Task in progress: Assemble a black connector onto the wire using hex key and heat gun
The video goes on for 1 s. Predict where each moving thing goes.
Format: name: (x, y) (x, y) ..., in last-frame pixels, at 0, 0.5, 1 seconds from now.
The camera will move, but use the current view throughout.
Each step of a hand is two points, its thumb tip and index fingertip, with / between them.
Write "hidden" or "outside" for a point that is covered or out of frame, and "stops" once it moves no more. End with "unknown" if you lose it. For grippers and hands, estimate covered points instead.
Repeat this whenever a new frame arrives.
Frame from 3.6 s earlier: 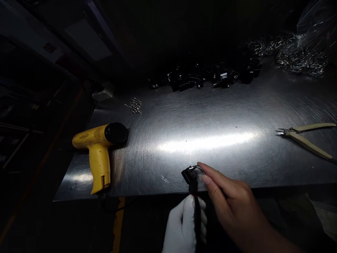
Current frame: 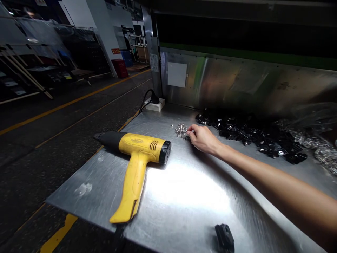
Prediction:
L-shaped metal hex key: hidden (240, 156) outside
right hand: (186, 132)/(189, 134) (242, 161)/(245, 172) outside

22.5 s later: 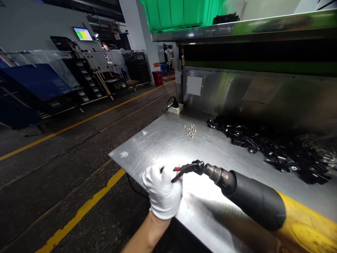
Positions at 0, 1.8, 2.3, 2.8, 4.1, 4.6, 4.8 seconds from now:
black connector with red and black wire: (193, 168) hidden (211, 213) (220, 207) (223, 201) (218, 189) (218, 186)
L-shaped metal hex key: hidden (312, 245) (316, 236) (311, 245) (312, 232) (299, 220) (295, 215)

